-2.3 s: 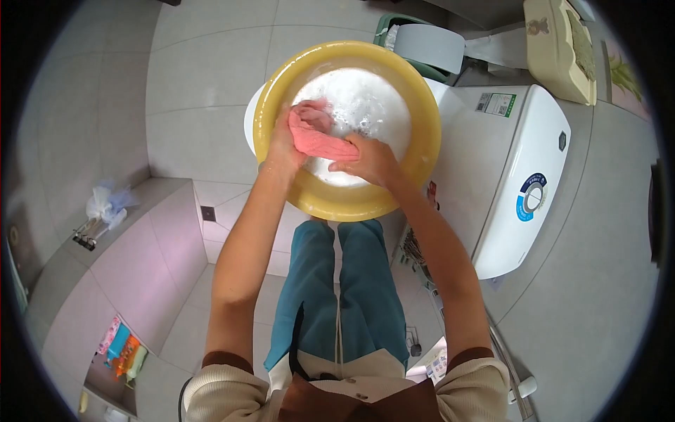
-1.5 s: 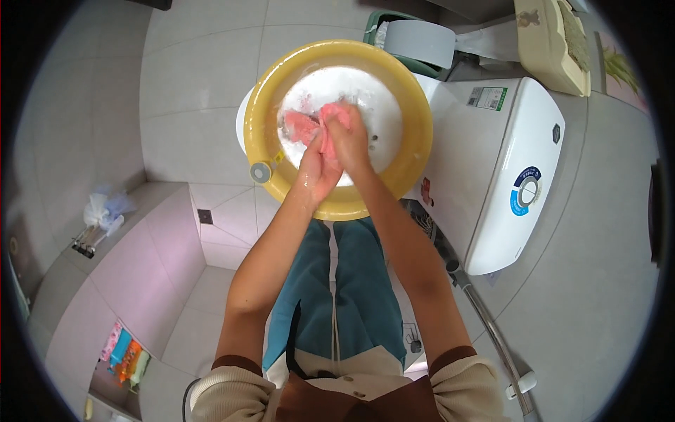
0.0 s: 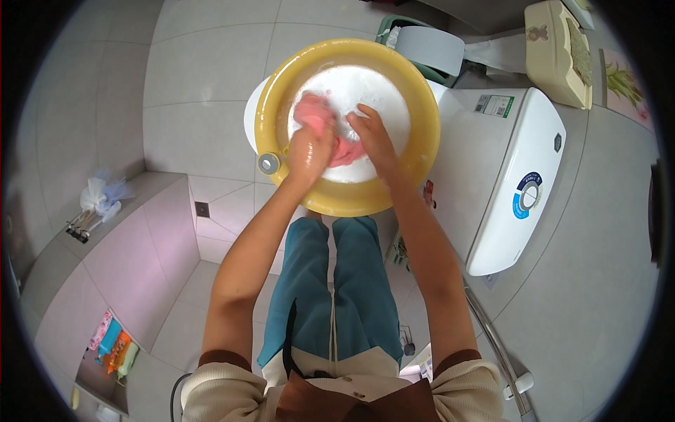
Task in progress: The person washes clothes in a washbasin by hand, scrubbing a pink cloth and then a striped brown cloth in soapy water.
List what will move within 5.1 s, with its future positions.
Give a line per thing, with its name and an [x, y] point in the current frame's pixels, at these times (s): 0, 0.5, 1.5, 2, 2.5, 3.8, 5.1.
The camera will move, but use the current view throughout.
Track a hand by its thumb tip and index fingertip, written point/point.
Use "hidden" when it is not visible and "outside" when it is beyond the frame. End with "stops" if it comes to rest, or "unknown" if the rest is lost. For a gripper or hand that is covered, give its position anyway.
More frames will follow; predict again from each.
pink cloth: [324, 127] [331, 118] [319, 131] [334, 124] [323, 125] [354, 128] [348, 144]
left hand: [341, 126]/[331, 123] [330, 123]/[347, 122] [317, 153]/[301, 136] [338, 148]/[340, 150] [323, 136]/[330, 130] [341, 141]/[345, 153] [356, 170]/[345, 144]
right hand: [352, 118]/[354, 111] [324, 150]/[328, 140] [331, 161]/[341, 146] [356, 138]/[362, 132] [319, 141]/[318, 128] [366, 137]/[373, 131] [338, 113]/[346, 113]

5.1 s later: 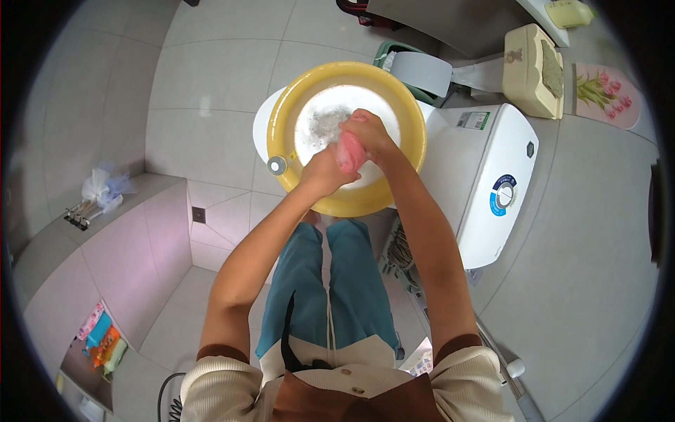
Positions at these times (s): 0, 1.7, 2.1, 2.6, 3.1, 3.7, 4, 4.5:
pink cloth: [350, 150] [347, 141] [362, 138] [405, 56] outside outside outside outside
left hand: [356, 173]/[347, 151] [340, 161]/[334, 159] [350, 159]/[344, 155] [406, 80]/[387, 69] outside outside outside [338, 126]/[344, 107]
right hand: [342, 125]/[349, 125] [343, 123]/[344, 119] [356, 120]/[357, 116] [394, 59]/[417, 54] outside outside outside [386, 107]/[387, 98]

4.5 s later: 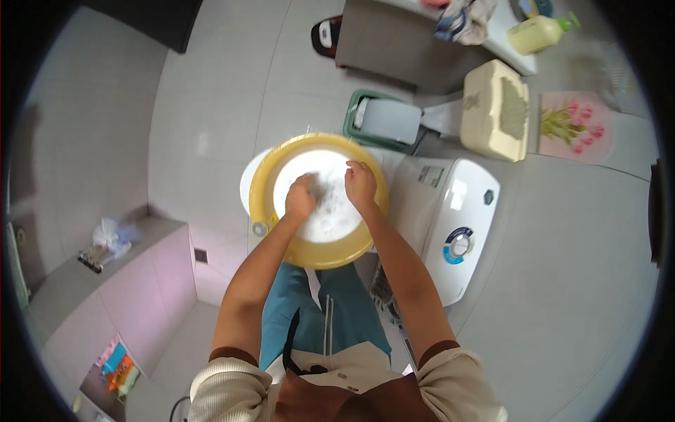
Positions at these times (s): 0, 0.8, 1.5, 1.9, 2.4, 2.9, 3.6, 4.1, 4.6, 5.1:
brown striped cloth: hidden hidden [322, 195] [319, 211] [320, 213] [325, 224] [324, 210] [319, 209] [316, 217] [312, 200]
left hand: [309, 192]/[314, 174] [306, 184]/[315, 188] [314, 206]/[313, 188] [316, 213]/[309, 199] [316, 204]/[306, 210] [314, 190]/[306, 196] [315, 180]/[327, 187] [308, 197]/[304, 191] [307, 206]/[302, 195] [308, 182]/[318, 193]
right hand: [351, 170]/[352, 161] [315, 191]/[317, 195] [329, 206]/[338, 194] [331, 205]/[334, 192] [337, 197]/[337, 196] [324, 199]/[336, 191] [325, 181]/[326, 188] [329, 197]/[335, 188] [325, 206]/[331, 196] [314, 194]/[319, 195]

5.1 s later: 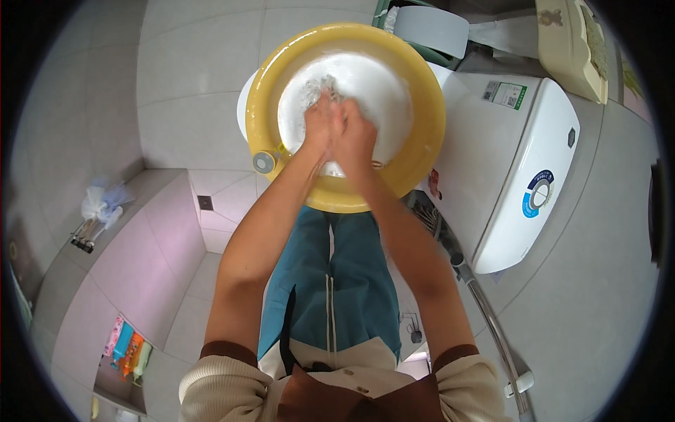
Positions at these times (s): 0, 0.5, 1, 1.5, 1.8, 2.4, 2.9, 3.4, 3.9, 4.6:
brown striped cloth: [333, 114] [352, 125] [351, 137] [350, 128] [337, 128] [340, 115] [335, 122] [330, 121] [339, 112] [345, 122]
left hand: [326, 90]/[341, 105] [335, 83]/[352, 99] [361, 151]/[358, 136] [341, 129]/[335, 135] [345, 135]/[343, 131] [328, 142]/[338, 116] [316, 121]/[311, 111] [318, 100]/[317, 107] [327, 93]/[341, 97] [325, 98]/[343, 102]
right hand: [337, 104]/[344, 107] [353, 87]/[349, 93] [359, 81]/[349, 84] [355, 84]/[351, 93] [354, 106]/[351, 99] [349, 138]/[349, 115] [363, 114]/[371, 107] [325, 124]/[335, 119] [327, 106]/[339, 106] [365, 83]/[351, 91]

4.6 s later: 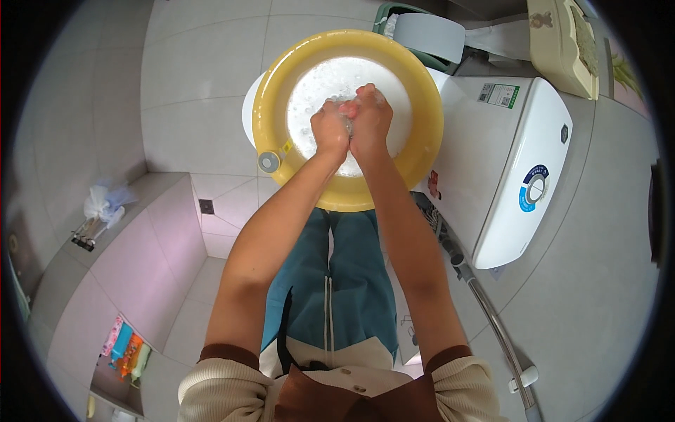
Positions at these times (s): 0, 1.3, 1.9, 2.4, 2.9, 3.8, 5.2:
brown striped cloth: [348, 123] [343, 129] [348, 124] [336, 127] [340, 137] [332, 133] [339, 132]
left hand: [329, 100]/[346, 105] [334, 148]/[335, 125] [328, 89]/[332, 100] [323, 95]/[333, 112] [333, 98]/[345, 110] [329, 107]/[326, 115] [302, 96]/[336, 110]
right hand: [368, 86]/[355, 94] [354, 140]/[355, 117] [357, 119]/[355, 111] [332, 112]/[344, 121] [340, 107]/[345, 123] [340, 117]/[348, 120] [371, 96]/[352, 111]

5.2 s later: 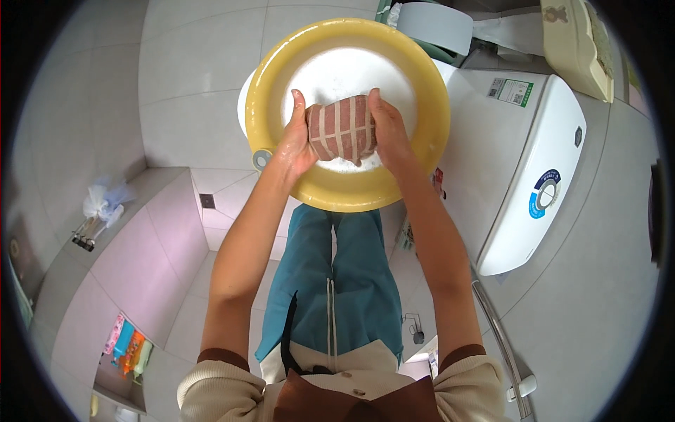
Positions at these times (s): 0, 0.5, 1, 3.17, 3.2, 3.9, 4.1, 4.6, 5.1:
brown striped cloth: [341, 129] [342, 131] [342, 129] [337, 135] [336, 134] [350, 141] [340, 164] [345, 127] [343, 121]
left hand: [300, 90]/[338, 105] [325, 108]/[334, 107] [337, 106]/[336, 114] [323, 105]/[337, 109] [321, 105]/[334, 110] [341, 101]/[348, 114] [336, 99]/[349, 110] [317, 108]/[309, 108] [321, 83]/[332, 99]
right hand: [375, 91]/[354, 106] [368, 111]/[356, 110] [354, 117]/[362, 120] [351, 94]/[357, 111] [350, 96]/[356, 113] [350, 92]/[355, 109] [338, 95]/[344, 111] [365, 116]/[371, 113] [351, 103]/[354, 102]

